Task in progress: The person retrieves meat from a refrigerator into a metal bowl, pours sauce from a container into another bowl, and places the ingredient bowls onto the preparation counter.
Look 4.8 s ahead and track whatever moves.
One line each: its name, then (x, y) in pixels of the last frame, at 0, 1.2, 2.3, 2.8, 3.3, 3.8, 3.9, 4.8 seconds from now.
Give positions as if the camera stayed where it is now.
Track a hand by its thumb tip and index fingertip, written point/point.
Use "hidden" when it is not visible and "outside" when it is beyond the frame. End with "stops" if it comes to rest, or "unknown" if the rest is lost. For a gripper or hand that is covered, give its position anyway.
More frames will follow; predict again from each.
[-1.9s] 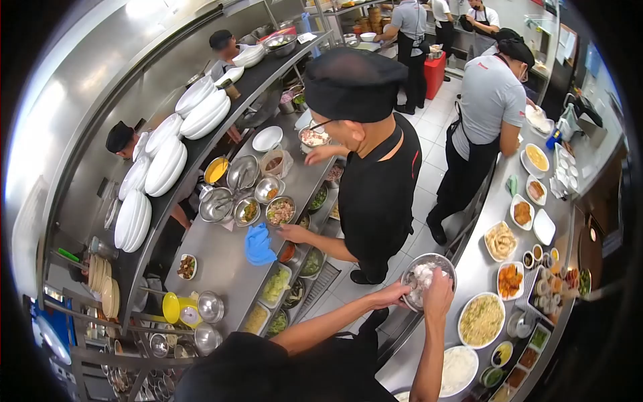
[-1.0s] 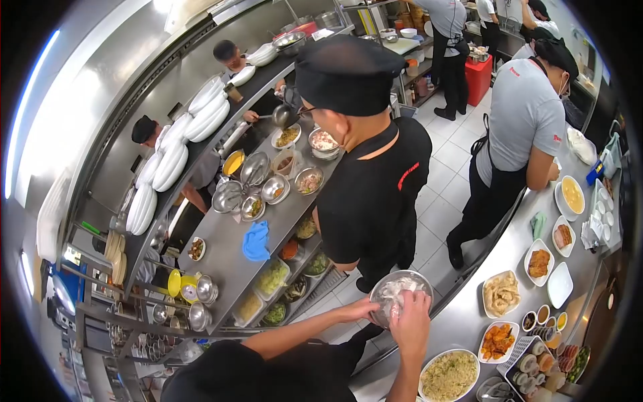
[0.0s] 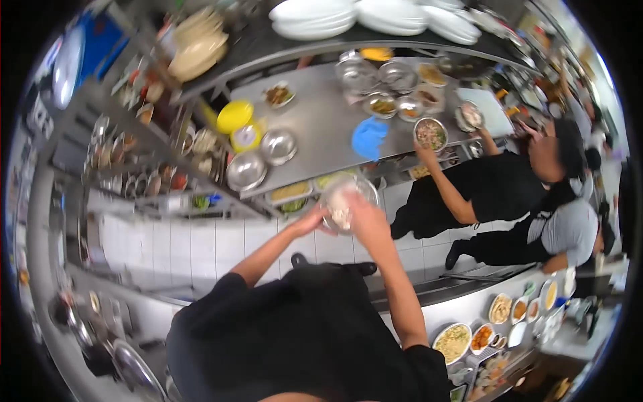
steel bowl of pale floured meat: (348, 204) (261, 166) (278, 189) (312, 147) (316, 130) (316, 130) (316, 130) hidden
steel mixing bowl: (246, 172) (247, 173) (245, 118) (226, 122) (234, 115) (193, 204) (170, 213) (99, 273)
left hand: (331, 209)/(336, 199) (239, 183)/(227, 186) (234, 134)/(237, 134) (231, 122)/(236, 121) (245, 125)/(247, 130) (176, 216)/(184, 216) (157, 228)/(163, 225) (98, 276)/(100, 274)
right hand: (352, 215)/(348, 195) (281, 166)/(282, 162) (296, 201)/(300, 193) (321, 157)/(327, 156) (322, 151)/(328, 149) (240, 207)/(243, 212) (208, 214)/(213, 217) (76, 224)/(79, 225)

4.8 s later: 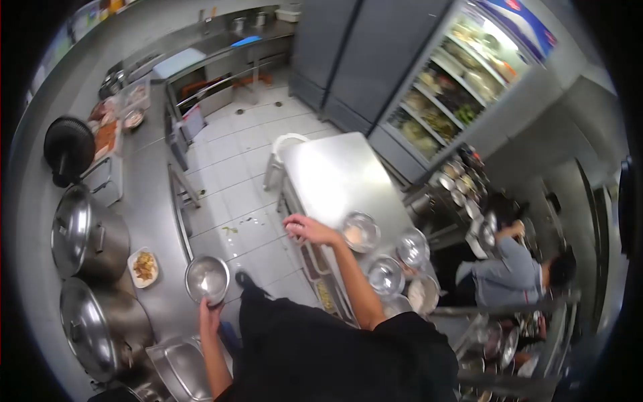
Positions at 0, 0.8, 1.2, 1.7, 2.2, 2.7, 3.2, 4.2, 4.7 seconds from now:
steel mixing bowl: (207, 280) (187, 73) (177, 69) (178, 57) (178, 57) (178, 57) (178, 57) (216, 31) (274, 21)
gray refrigerator door: (323, 48) (323, 48) (323, 48) (323, 48) (323, 48) (323, 48) (323, 48) (324, 25) outside
left hand: (208, 298)/(212, 294) (184, 75)/(189, 78) (177, 67)/(177, 71) (210, 33)/(205, 34) (209, 35)/(209, 38) (209, 36)/(212, 35) (195, 37)/(194, 39) (215, 32)/(216, 36) (272, 23)/(276, 23)
right hand: (290, 227)/(286, 225) (301, 98)/(302, 105) (242, 39)/(241, 41) (217, 30)/(217, 32) (212, 30)/(211, 31) (209, 33)/(209, 36) (209, 37)/(208, 39) (351, 11)/(360, 12) (313, 61)/(324, 64)

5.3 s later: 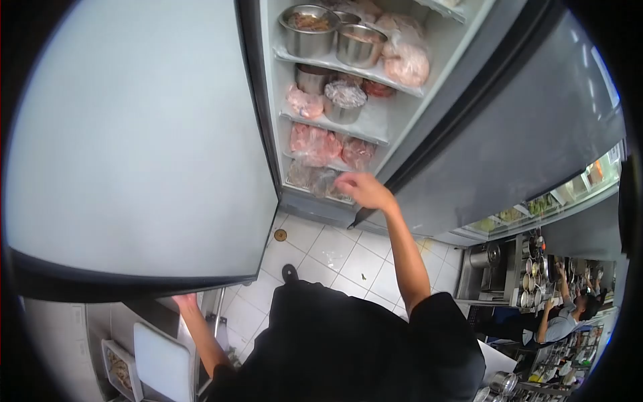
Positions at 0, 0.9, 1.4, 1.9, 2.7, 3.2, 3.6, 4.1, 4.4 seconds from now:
steel mixing bowl: (251, 225) (280, 209) (295, 126) (297, 115) (297, 131) (300, 127) (297, 129) (296, 136) (290, 149)
handful of raw red meat pieces: hidden hidden hidden (301, 80) (296, 133) (299, 129) (297, 131) (295, 138) (290, 151)
left hand: (164, 272)/(170, 258) (268, 221)/(274, 218) (285, 134)/(289, 135) (289, 124)/(292, 124) (294, 144)/(293, 140) (298, 140)/(294, 136) (296, 141)/(290, 136) (294, 150)/(297, 145) (294, 165)/(282, 158)
right hand: (342, 187)/(339, 183) (316, 73)/(315, 64) (315, 76)/(313, 65) (305, 90)/(299, 82) (317, 74)/(317, 70) (315, 74)/(316, 70) (327, 68)/(322, 68) (306, 95)/(304, 91) (305, 95)/(303, 93)

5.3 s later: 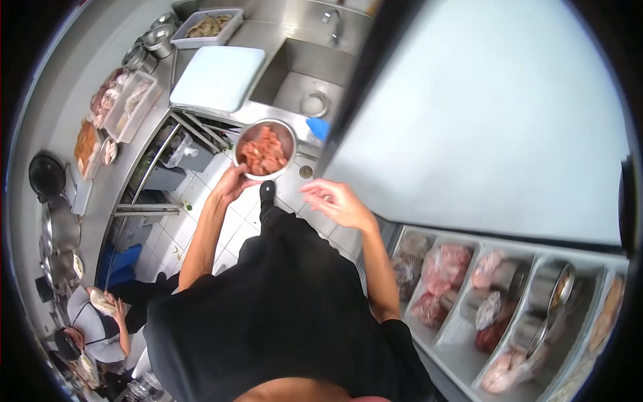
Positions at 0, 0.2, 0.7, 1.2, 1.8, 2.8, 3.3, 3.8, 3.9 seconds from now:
steel mixing bowl: (265, 150) (221, 102) (220, 77) (217, 60) (219, 79) (188, 312) (169, 353) (171, 368) (171, 368)
gray refrigerator door: (487, 136) (487, 136) (487, 136) (487, 136) (487, 136) (487, 136) (485, 275) (524, 324) (521, 333)
handful of raw red meat pieces: (263, 153) (220, 104) (219, 79) (216, 60) (218, 79) (188, 311) (169, 353) (171, 367) (171, 367)
left hand: (249, 167)/(251, 154) (216, 120)/(211, 108) (213, 91)/(213, 87) (217, 72)/(222, 78) (209, 92)/(214, 95) (188, 291)/(200, 297) (372, 318)/(401, 307) (408, 389)/(426, 394) (419, 399)/(432, 401)
right hand: (310, 198)/(304, 191) (261, 120)/(258, 118) (304, 44)/(311, 39) (322, 42)/(320, 49) (329, 72)/(346, 72) (177, 311)/(184, 310) (164, 349)/(169, 347) outside unknown

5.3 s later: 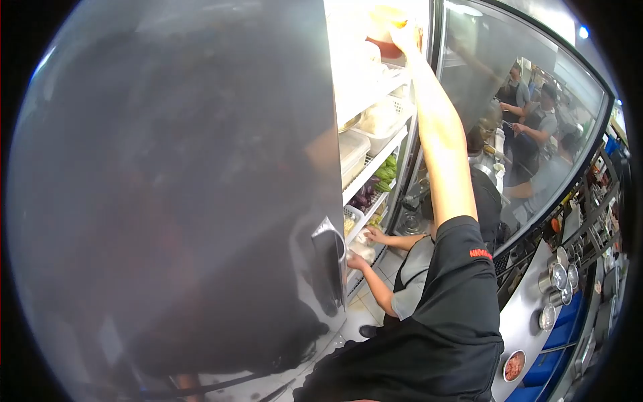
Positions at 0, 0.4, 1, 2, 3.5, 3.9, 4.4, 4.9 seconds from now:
steel mixing bowl: (513, 366) (513, 366) (513, 366) (513, 366) (594, 280) (601, 238) (586, 194) (578, 188)
sauce container with orange lid: hidden hidden outside hidden (602, 284) (603, 279) stops
handful of raw red meat pieces: (513, 367) (513, 367) (513, 367) (513, 367) (594, 281) (601, 239) (586, 195) (578, 188)

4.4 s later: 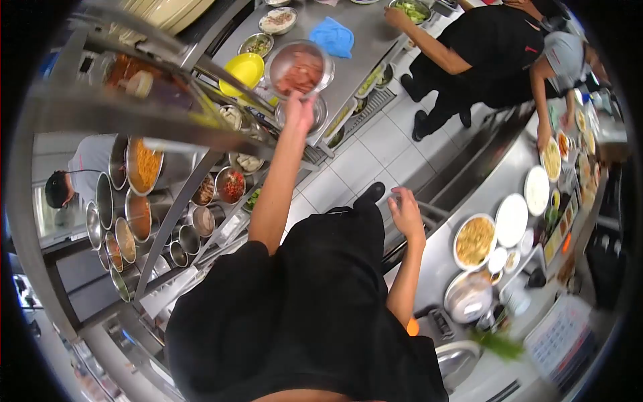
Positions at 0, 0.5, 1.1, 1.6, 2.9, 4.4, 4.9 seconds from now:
steel mixing bowl: (298, 70) (251, 64) (261, 57) (246, 58) (242, 67) (247, 275) (244, 259)
handful of raw red meat pieces: (299, 74) (256, 63) (265, 56) (250, 59) (247, 67) (248, 275) (245, 260)
left hand: (300, 94)/(297, 86) (249, 69)/(246, 66) (257, 74)/(256, 77) (293, 97)/(299, 97) (247, 78)/(253, 82) (261, 265)/(263, 267) (266, 250)/(262, 249)
right hand: (392, 200)/(396, 192) (434, 163)/(433, 157) (428, 166)/(428, 161) (312, 79)/(311, 78) (288, 35)/(289, 36) (229, 225)/(225, 220) (261, 253)/(245, 248)

